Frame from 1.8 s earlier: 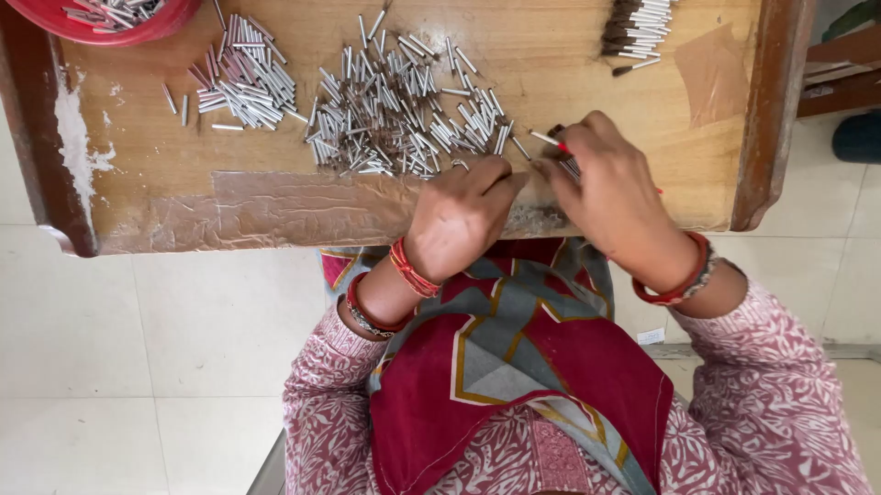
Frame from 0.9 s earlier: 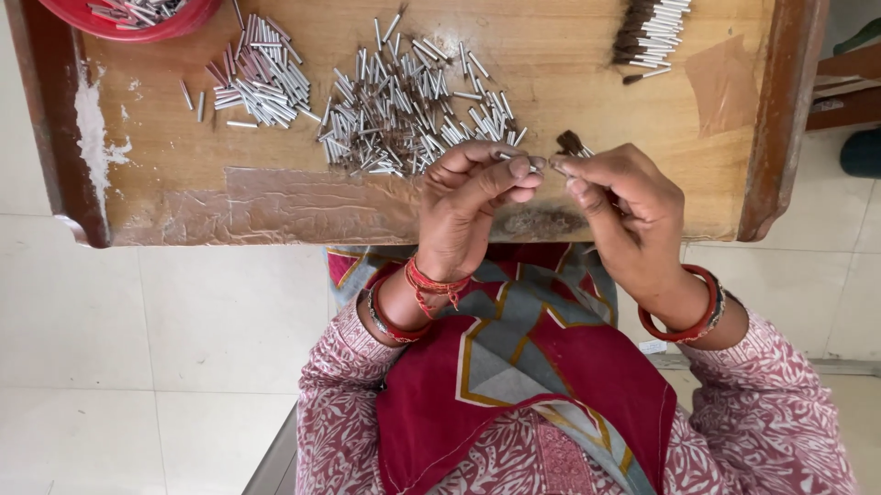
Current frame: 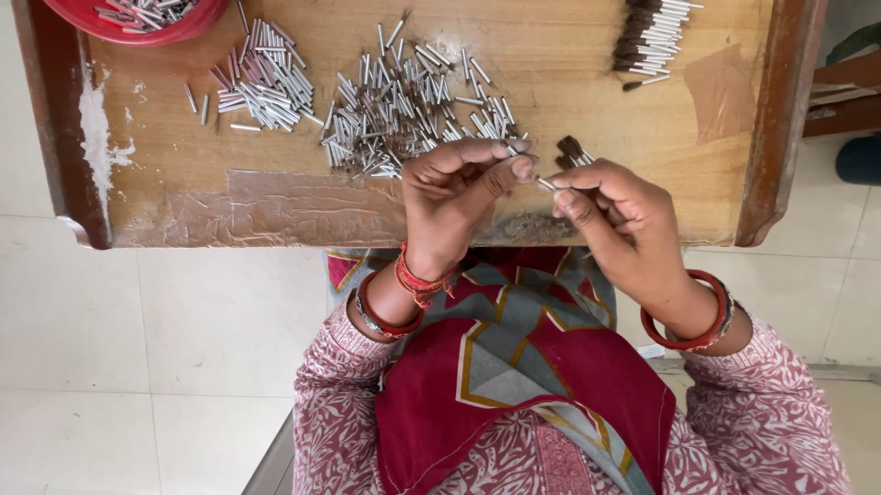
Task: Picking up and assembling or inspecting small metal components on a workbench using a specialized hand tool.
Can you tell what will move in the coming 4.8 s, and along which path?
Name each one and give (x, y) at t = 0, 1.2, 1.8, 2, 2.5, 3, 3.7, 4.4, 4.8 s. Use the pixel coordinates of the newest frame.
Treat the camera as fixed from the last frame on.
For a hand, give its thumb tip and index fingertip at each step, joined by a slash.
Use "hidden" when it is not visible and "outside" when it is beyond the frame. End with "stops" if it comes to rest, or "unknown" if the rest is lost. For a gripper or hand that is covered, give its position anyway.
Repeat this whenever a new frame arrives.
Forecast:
red-handled metal-tipped tool: hidden (601, 157) (571, 148) (579, 142) (568, 123) hidden hidden (606, 163) (589, 165)
metal ferrule with bristles: hidden hidden hidden (514, 139) (555, 184) (536, 162) (541, 175) (548, 171) hidden
left hand: (512, 170)/(507, 154) (536, 250)/(538, 237) (512, 159)/(499, 147) (513, 152)/(498, 124) (535, 190)/(542, 172) (510, 166)/(508, 150) (516, 178)/(515, 158) (540, 192)/(539, 176) (539, 207)/(535, 191)
right hand: (565, 201)/(556, 186) (573, 174)/(589, 158) (528, 162)/(545, 146) (540, 156)/(558, 141) (575, 118)/(531, 98) (567, 178)/(558, 161) (558, 194)/(553, 178) (559, 173)/(569, 167) (555, 181)/(568, 180)

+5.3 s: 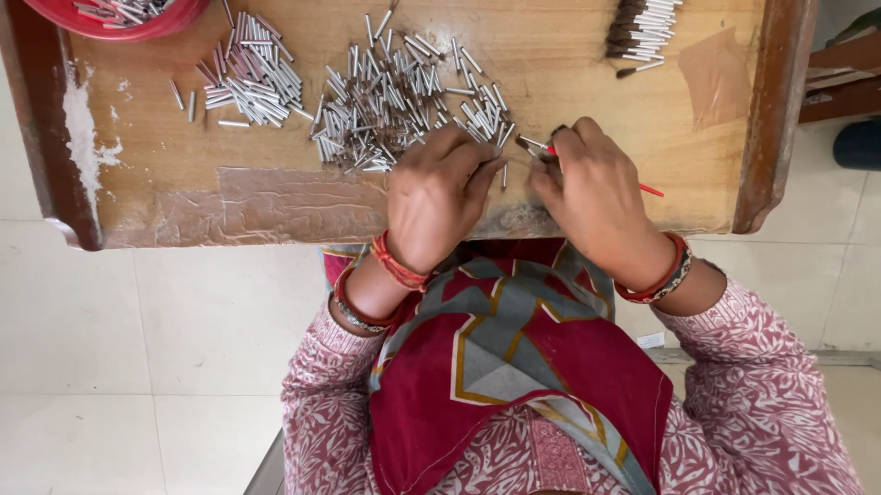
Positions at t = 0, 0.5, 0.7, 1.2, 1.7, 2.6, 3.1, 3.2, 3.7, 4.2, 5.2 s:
red-handled metal-tipped tool: (581, 161) (635, 157) (621, 153) hidden hidden (603, 161) (600, 142) (572, 122) (559, 99) (592, 120) (606, 165)
metal ferrule with bristles: (530, 151) (548, 179) (557, 193) stops
metal ferrule with bristles: hidden hidden (506, 111) (525, 175) (541, 174) (548, 168) hidden hidden hidden hidden hidden
metal ferrule with bristles: hidden hidden hidden hidden hidden hidden hidden hidden hidden (523, 142) (557, 143)
left hand: (499, 163)/(493, 155) (499, 134)/(504, 119) (491, 126)/(503, 98) (509, 177)/(514, 164) (515, 176)/(511, 161) (539, 188)/(538, 168) (531, 233)/(543, 208) (529, 200)/(524, 183) (486, 129)/(476, 114) (506, 152)/(511, 136) (510, 160)/(512, 138)
right hand: (537, 167)/(559, 159) (584, 167)/(610, 152) (575, 156)/(587, 130) (570, 132)/(553, 120) (560, 186)/(558, 169) (552, 177)/(562, 160) (570, 153)/(585, 141) (542, 125)/(553, 115) (521, 116)/(535, 98) (587, 110)/(551, 89) (571, 164)/(570, 143)

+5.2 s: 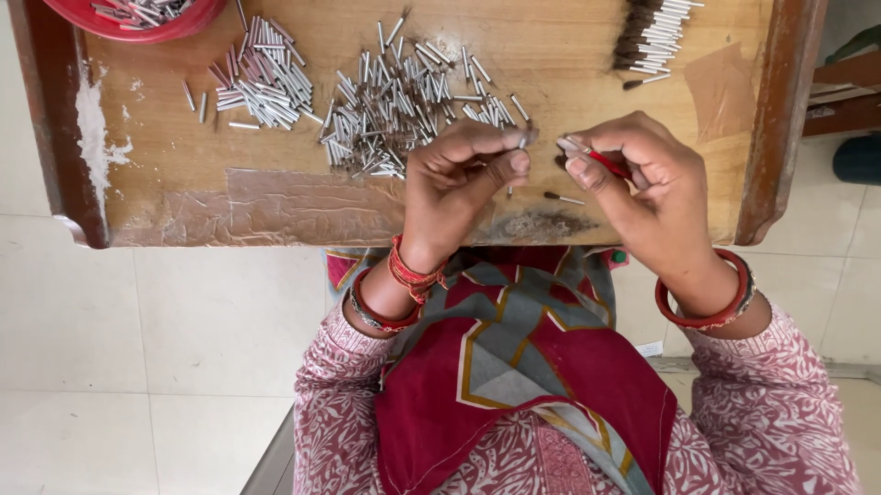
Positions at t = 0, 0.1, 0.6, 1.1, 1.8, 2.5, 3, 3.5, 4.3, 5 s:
red-handled metal-tipped tool: (613, 166) (610, 158) (605, 154) (609, 140) (586, 129) (597, 148) (605, 161) (600, 156) (559, 109) (567, 110)
metal ferrule with bristles: (564, 144) (545, 156) (546, 159) hidden hidden hidden hidden hidden hidden hidden
left hand: (517, 161)/(519, 138) (532, 174)/(535, 153) (540, 186)/(532, 154) (543, 226)/(553, 198) (524, 171)/(527, 155) (519, 171)/(518, 154) (534, 176)/(535, 157) (541, 185)/(535, 156) (519, 173)/(511, 159) (538, 180)/(547, 162)
right hand: (578, 165)/(577, 144) (566, 166)/(570, 143) (555, 175)/(568, 158) (578, 153)/(596, 140) (580, 114)/(544, 103) (569, 184)/(562, 166) (565, 171)/(567, 147) (557, 170)/(572, 151) (521, 119)/(532, 116) (574, 97)/(528, 79)

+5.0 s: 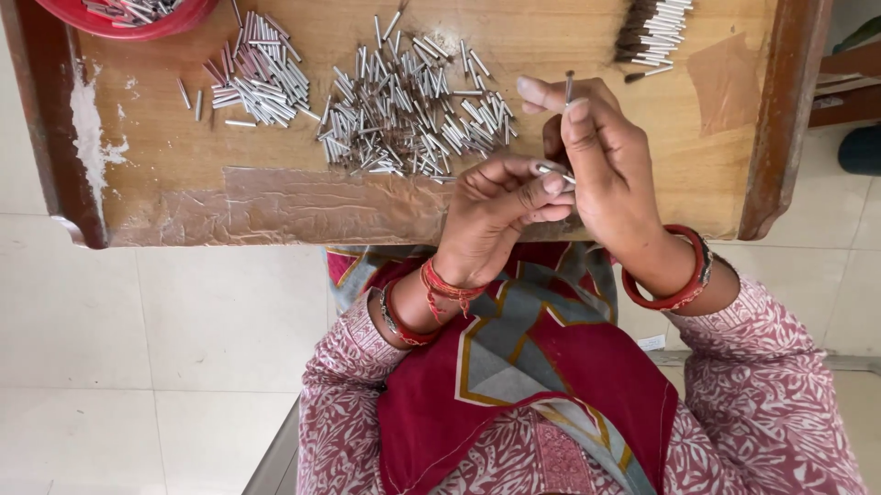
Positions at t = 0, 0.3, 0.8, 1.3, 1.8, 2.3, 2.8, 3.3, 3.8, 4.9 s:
red-handled metal-tipped tool: (567, 115) (575, 127) (587, 145) (598, 162) (595, 159) (584, 137) (580, 136) hidden hidden (600, 155)
metal ferrule with bristles: (556, 175) (546, 157) (546, 165) (542, 164) (542, 164) hidden hidden hidden hidden hidden
metal ferrule with bristles: hidden hidden hidden hidden hidden hidden (514, 126) (530, 160) (541, 163) (543, 161)
left hand: (539, 184)/(548, 166) (499, 153)/(504, 138) (515, 166)/(514, 152) (533, 180)/(529, 162) (538, 186)/(522, 152) (536, 227)/(541, 214) (510, 148)/(498, 106) (510, 166)/(513, 148) (503, 158)/(505, 141) (538, 185)/(528, 153)
right hand: (575, 103)/(529, 84) (570, 172)/(565, 160) (566, 180)/(559, 165) (558, 170)/(566, 151) (548, 176)/(564, 169) (563, 149)/(569, 137) (529, 151)/(549, 132) (580, 147)/(565, 136) (568, 180)/(559, 166) (550, 174)/(564, 158)

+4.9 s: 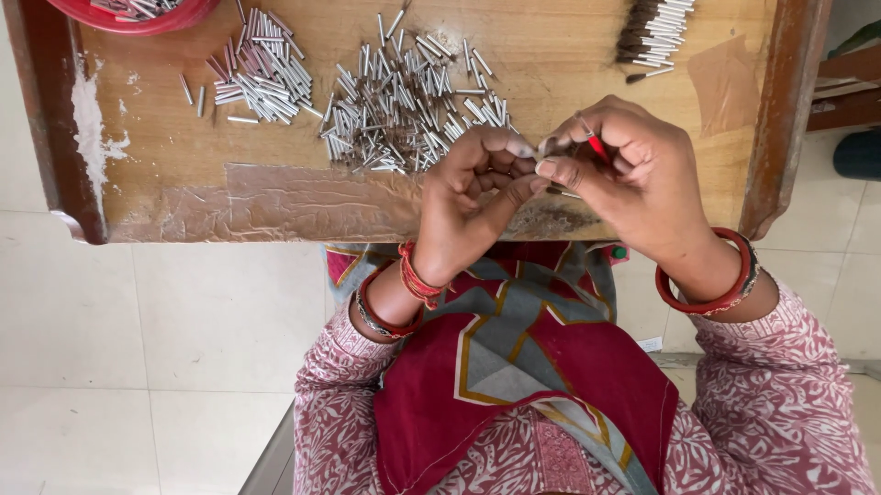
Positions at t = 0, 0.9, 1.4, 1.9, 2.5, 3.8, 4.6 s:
red-handled metal-tipped tool: (599, 148) (578, 117) (574, 108) hidden hidden (600, 166) (582, 122)
metal ferrule with bristles: hidden hidden (557, 170) (549, 157) (543, 162) (569, 192) hidden
left hand: (536, 180)/(525, 147) (506, 148)/(488, 116) (539, 177)/(545, 161) (514, 157)/(510, 140) (516, 164)/(511, 153) (533, 240)/(559, 219) (508, 138)/(490, 93)
right hand: (547, 168)/(562, 152) (541, 133)/(555, 115) (576, 104)/(536, 81) (572, 171)/(563, 154) (561, 180)/(558, 163) (570, 186)/(580, 190) (529, 140)/(547, 121)

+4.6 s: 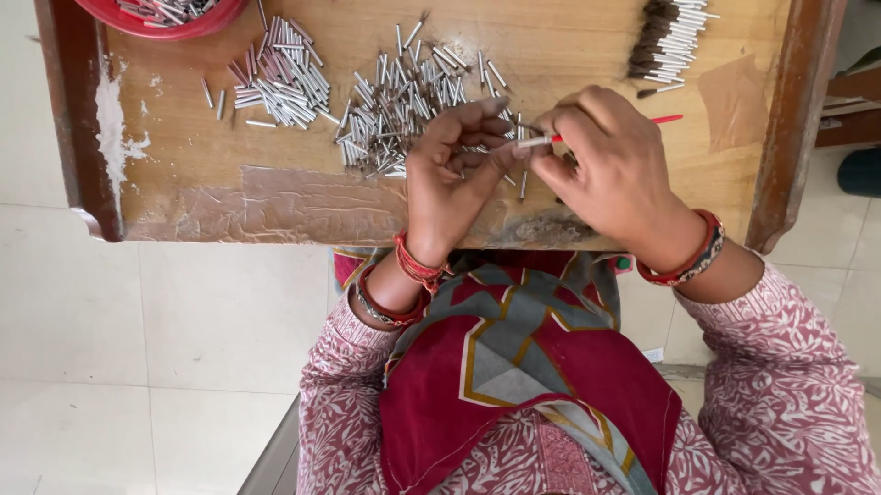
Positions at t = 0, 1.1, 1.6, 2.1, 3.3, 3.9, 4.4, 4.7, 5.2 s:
red-handled metal-tipped tool: (589, 133) hidden hidden (610, 155) (594, 135) (603, 123) (604, 138) (605, 146) (606, 159)
metal ferrule with bristles: (520, 127) (542, 164) (554, 167) (554, 164) hidden hidden hidden hidden hidden
metal ferrule with bristles: hidden hidden hidden hidden hidden (527, 138) (552, 160) stops
left hand: (516, 148)/(500, 103) (510, 159)/(511, 146) (513, 160)/(510, 139) (546, 184)/(544, 169) (510, 165)/(501, 155) (516, 147)/(518, 134) (508, 153)/(512, 136) (521, 165)/(520, 151) (545, 186)/(546, 169)
right hand: (537, 150)/(555, 132) (570, 187)/(561, 167) (578, 185)/(573, 171) (563, 167)/(574, 161) (554, 134)/(562, 129) (582, 118)/(563, 93) (576, 176)/(565, 154) (568, 179)/(564, 164) (561, 170)/(569, 161)

